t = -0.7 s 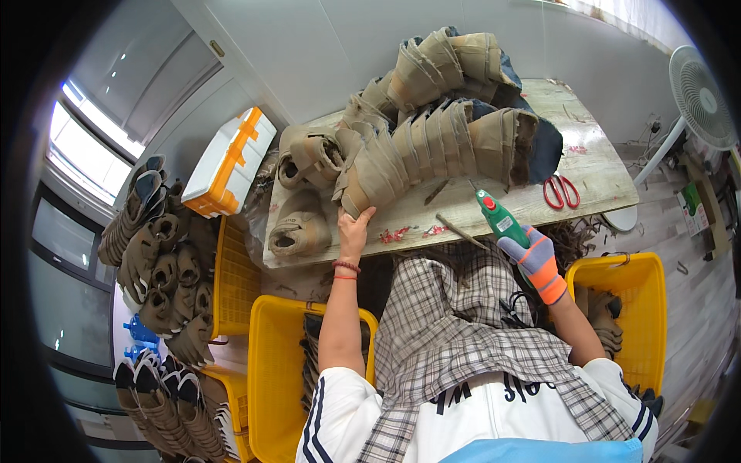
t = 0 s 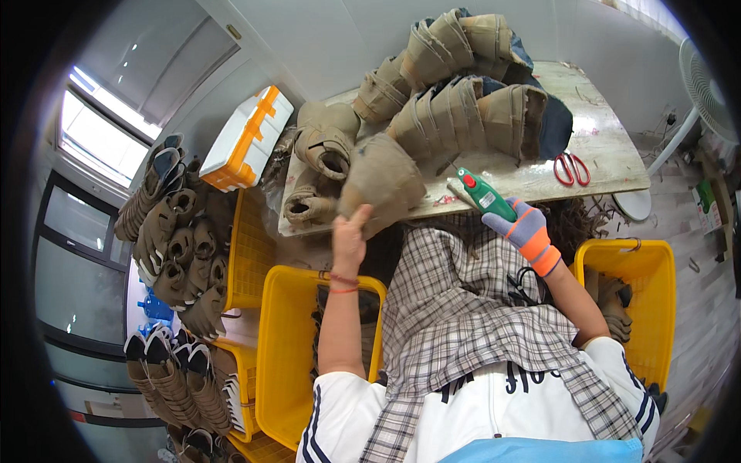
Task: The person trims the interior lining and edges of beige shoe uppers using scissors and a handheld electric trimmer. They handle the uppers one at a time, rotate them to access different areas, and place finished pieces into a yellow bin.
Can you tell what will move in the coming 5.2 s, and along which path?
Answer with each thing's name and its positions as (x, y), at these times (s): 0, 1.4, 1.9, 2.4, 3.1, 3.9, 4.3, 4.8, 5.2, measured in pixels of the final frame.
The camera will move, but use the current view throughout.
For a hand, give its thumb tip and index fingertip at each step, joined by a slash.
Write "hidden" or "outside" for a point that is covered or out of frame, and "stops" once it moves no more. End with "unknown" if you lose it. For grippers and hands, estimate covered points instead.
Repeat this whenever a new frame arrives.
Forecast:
green electric trimmer: (487, 198) (496, 205) (491, 217) (466, 223) (469, 196) (456, 175) (450, 140) (513, 151) (520, 162)
nested stack of beige shoe uppers: (377, 185) (364, 231) (376, 225) (371, 218) (370, 201) (375, 196) (378, 195) (309, 89) (313, 73)
single beige shoe upper: hidden (402, 186) (417, 181) (399, 158) (389, 133) (380, 113) (397, 117) (343, 105) (364, 95)
left hand: (370, 208)/(369, 197) (308, 251)/(316, 233) (318, 243)/(334, 224) (352, 266)/(342, 238) (396, 265)/(385, 247) (402, 264)/(412, 249) (394, 262)/(403, 246) (313, 126)/(312, 132) (311, 92)/(305, 95)
right hand: (487, 220)/(502, 210) (503, 228)/(516, 199) (498, 240)/(510, 207) (473, 252)/(484, 219) (469, 230)/(482, 199) (456, 205)/(468, 194) (449, 161)/(460, 165) (509, 169)/(517, 173) (516, 180)/(523, 183)

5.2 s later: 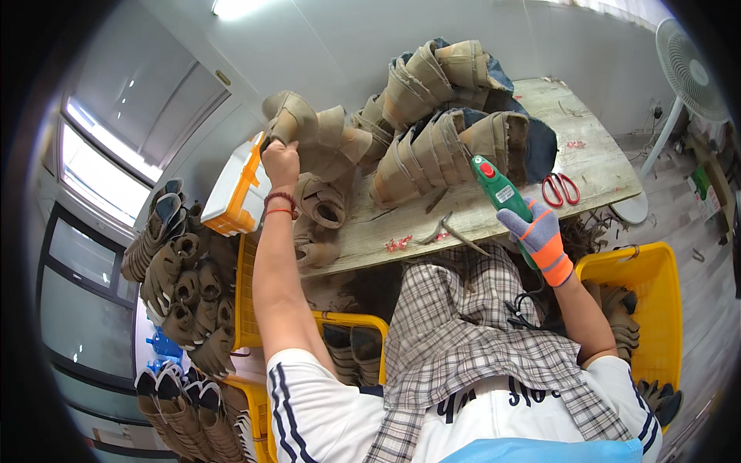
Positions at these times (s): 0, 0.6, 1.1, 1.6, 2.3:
green electric trimmer: (502, 193) (489, 198) (497, 233) (495, 243) (473, 250)
nested stack of beige shoe uppers: (296, 123) (247, 182) (354, 244) (371, 245) (362, 242)
left hand: (297, 141)/(291, 144) (217, 218)/(218, 204) (295, 270)/(296, 277) (308, 265)/(314, 259) (313, 273)/(313, 254)
right hand: (499, 213)/(508, 214) (487, 227)/(502, 206) (502, 258)/(517, 229) (504, 268)/(517, 234) (481, 280)/(494, 243)

